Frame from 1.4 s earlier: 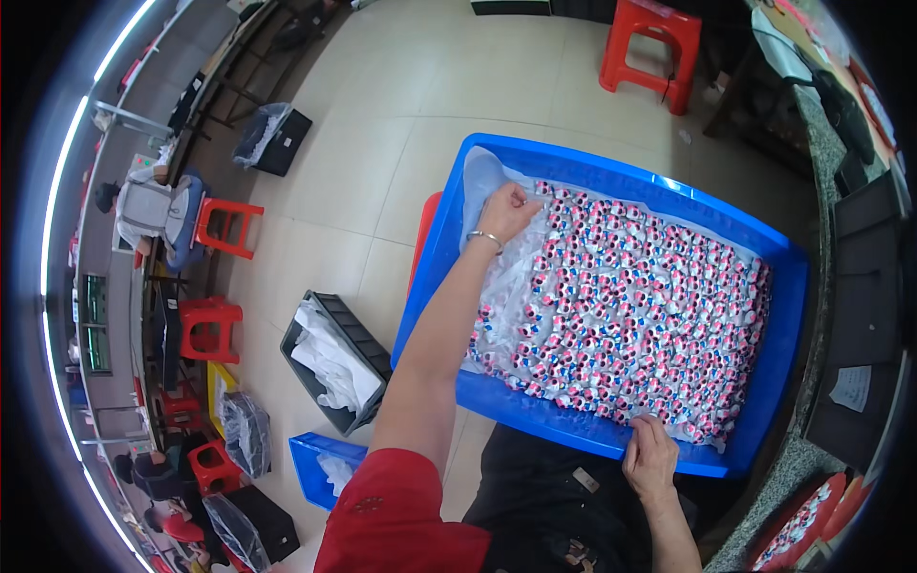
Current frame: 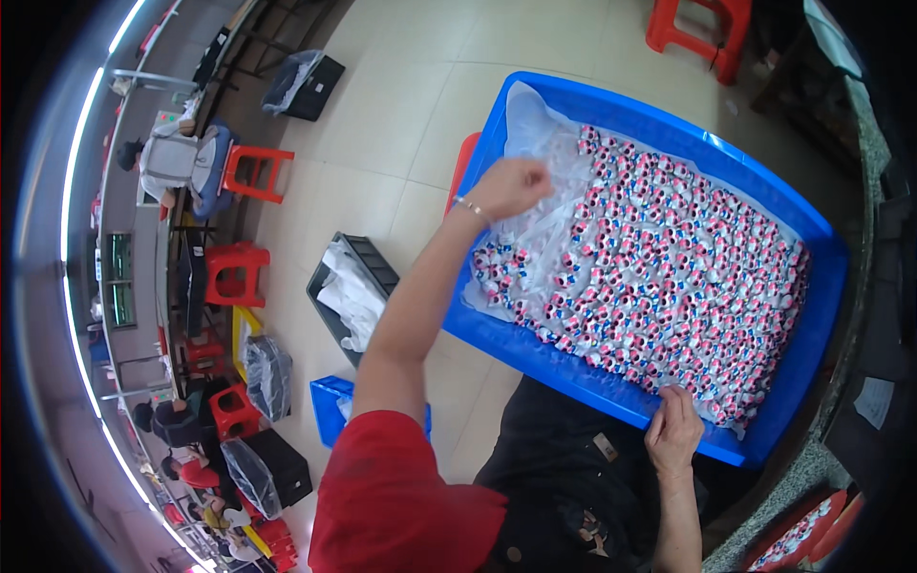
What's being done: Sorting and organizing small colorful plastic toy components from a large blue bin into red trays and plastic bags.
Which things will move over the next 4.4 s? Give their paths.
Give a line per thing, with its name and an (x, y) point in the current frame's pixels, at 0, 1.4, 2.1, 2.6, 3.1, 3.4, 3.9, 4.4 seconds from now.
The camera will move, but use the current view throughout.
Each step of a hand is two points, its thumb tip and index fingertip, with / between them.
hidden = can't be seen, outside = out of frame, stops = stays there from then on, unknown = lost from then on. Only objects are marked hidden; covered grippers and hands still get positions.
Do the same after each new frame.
small pink, blue and white toy piece: hidden hidden hidden (556, 188) (573, 179) hidden hidden hidden
left hand: (547, 190)/(541, 188) (572, 179)/(571, 160) (494, 250)/(512, 242) (561, 194)/(562, 182) (579, 181)/(568, 177) (537, 189)/(530, 185) (490, 283)/(503, 275) (559, 206)/(567, 191)

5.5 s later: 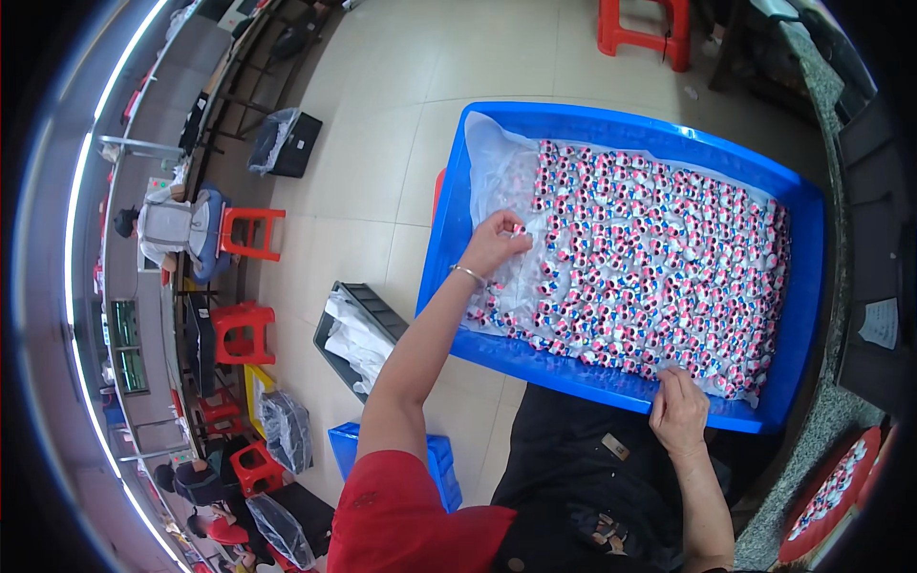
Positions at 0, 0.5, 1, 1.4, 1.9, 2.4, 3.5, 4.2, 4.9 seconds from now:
small pink, blue and white toy piece: (517, 229) (535, 220) hidden hidden hidden hidden hidden hidden hidden
small pink, blue and white toy piece: hidden hidden hidden (509, 260) (531, 222) hidden hidden hidden hidden
left hand: (530, 241)/(524, 224) (549, 232)/(536, 210) (488, 293)/(502, 287) (509, 272)/(507, 260) (536, 219)/(526, 230) (501, 314)/(504, 297) (509, 324)/(509, 309) (532, 265)/(521, 269) (497, 330)/(492, 323)

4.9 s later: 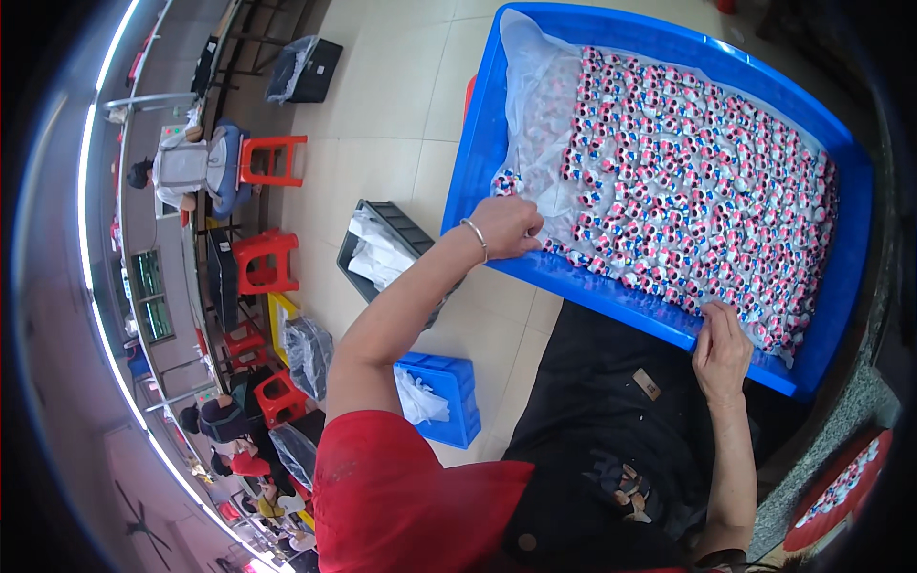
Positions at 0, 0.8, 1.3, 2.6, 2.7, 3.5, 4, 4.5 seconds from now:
white liner sheet: (542, 126) (521, 127) (517, 121) (534, 122) (535, 122) (541, 118) stops
small pink, blue and white toy piece: hidden hidden hidden hidden hidden hidden (523, 196) (561, 199)
left hand: (531, 242)/(525, 234) (513, 237)/(521, 229) (514, 237)/(524, 226) (536, 237)/(543, 237) (533, 239)/(540, 239) (523, 236)/(525, 230) (534, 222)/(542, 205) (561, 211)/(560, 191)
right hand: (711, 323)/(709, 308) (567, 237)/(559, 226) (561, 227)/(555, 217) (573, 235)/(564, 225) (571, 232)/(560, 218) (565, 233)/(569, 223) (579, 249)/(573, 240) (589, 256)/(576, 248)

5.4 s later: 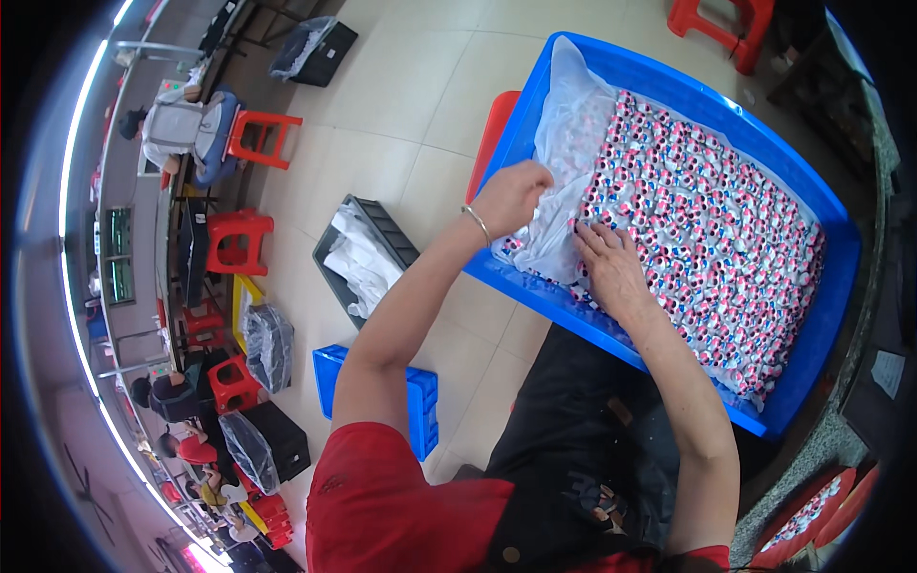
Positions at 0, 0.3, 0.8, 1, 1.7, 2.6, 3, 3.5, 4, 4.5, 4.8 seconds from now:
left hand: (537, 195)/(547, 190) (527, 215)/(536, 208) (560, 240)/(575, 235) (565, 251)/(584, 250) (516, 219)/(521, 218) (555, 261)/(567, 254) (520, 211)/(523, 207) (541, 263)/(560, 254) (504, 219)/(514, 213) (513, 239)/(521, 236) (541, 254)/(548, 243)
right hand: (595, 265)/(578, 235) (613, 280)/(603, 256) (623, 291)/(617, 267) (621, 296)/(616, 271) (634, 302)/(629, 280) (641, 310)/(638, 287) (642, 306)/(639, 285) (635, 306)/(629, 287) (614, 296)/(610, 283) (567, 281)/(569, 275) (571, 277)/(572, 274)

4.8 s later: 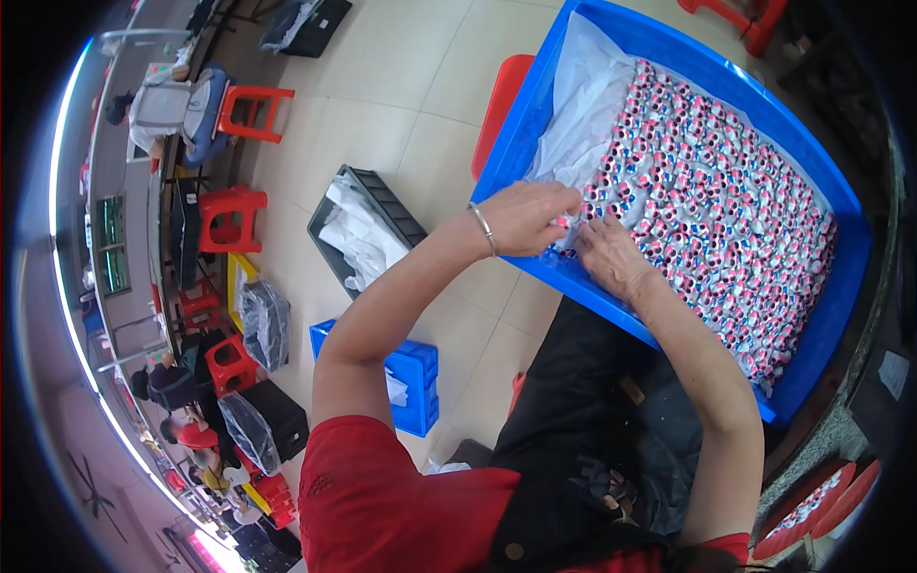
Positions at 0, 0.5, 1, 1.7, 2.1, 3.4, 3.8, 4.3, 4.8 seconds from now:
small pink, blue and white toy piece: (562, 222) (573, 229) (578, 241) (560, 241) (576, 245) hidden hidden hidden hidden
small pink, blue and white toy piece: hidden hidden hidden hidden hidden hidden (607, 88) (618, 67) (620, 58)
left hand: (557, 227)/(565, 215) (566, 237)/(576, 226) (565, 248)/(576, 241) (555, 252)/(566, 244) (571, 249)/(572, 242) (528, 214)/(542, 207) (603, 97)/(608, 82) (619, 71)/(618, 65) (549, 189)/(549, 183)
right hand: (585, 251)/(586, 249) (589, 255)/(587, 254) (615, 263)/(604, 249) (624, 264)/(618, 250) (609, 268)/(598, 255) (652, 311)/(651, 295) (651, 309)/(649, 293) (653, 318)/(653, 303) (661, 308)/(659, 294)

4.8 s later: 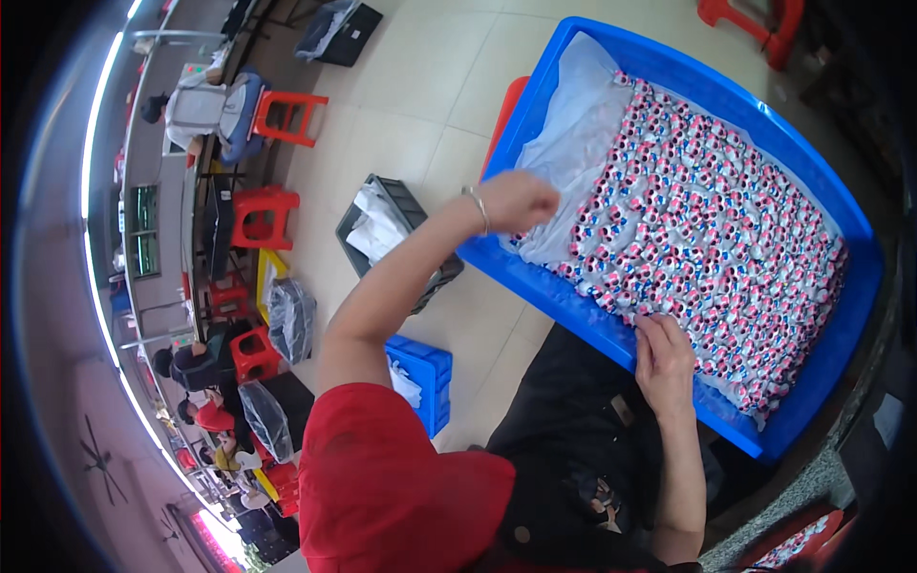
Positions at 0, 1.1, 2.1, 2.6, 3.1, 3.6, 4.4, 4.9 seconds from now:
handful of colorful toy pieces: hidden hidden (789, 545) (789, 545) (787, 531) (793, 535) (784, 568) (786, 505)
left hand: (546, 210)/(547, 204) (607, 108)/(607, 99) (624, 99)/(618, 82) (747, 543)/(770, 548) (769, 518)/(817, 513) (771, 536)/(809, 529) unknown
right hand: (646, 332)/(644, 319) (639, 333)/(638, 319) (662, 495)/(677, 485) (750, 561)/(792, 561) (747, 551)/(808, 528) (781, 547)/(809, 520) unknown

